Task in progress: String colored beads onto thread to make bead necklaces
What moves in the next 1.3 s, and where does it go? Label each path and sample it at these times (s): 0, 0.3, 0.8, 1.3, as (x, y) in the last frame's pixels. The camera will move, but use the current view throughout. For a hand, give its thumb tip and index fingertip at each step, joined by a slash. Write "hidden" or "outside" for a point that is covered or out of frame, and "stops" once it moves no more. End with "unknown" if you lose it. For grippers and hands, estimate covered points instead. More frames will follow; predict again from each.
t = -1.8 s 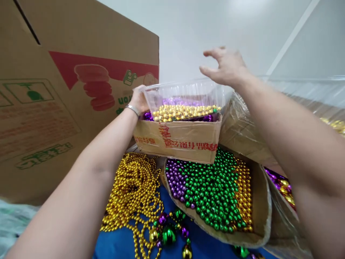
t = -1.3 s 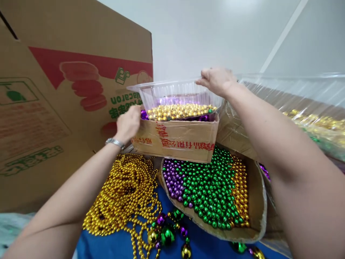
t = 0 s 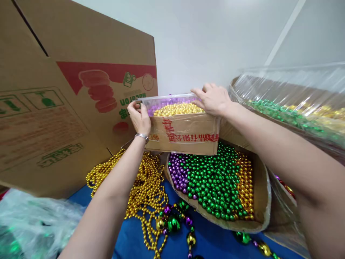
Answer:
left hand: (142, 105)/(137, 102) (141, 105)/(136, 102) (133, 122)/(142, 121) (146, 113)/(147, 113)
right hand: (192, 102)/(194, 91) (195, 121)/(202, 113) (196, 127)/(203, 122) (195, 115)/(203, 109)

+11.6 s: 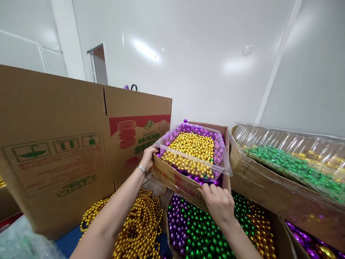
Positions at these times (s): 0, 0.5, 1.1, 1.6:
clear plastic tray of gold beads: (191, 150) (194, 156) (193, 155) (196, 156)
small cardboard box of purple beads: (190, 167) (192, 174) (191, 172) (193, 171)
left hand: (158, 151)/(159, 148) (156, 153)/(159, 144) (169, 143)/(169, 143) (175, 136)/(176, 135)
right hand: (202, 189)/(208, 191) (201, 197)/(208, 197) stops

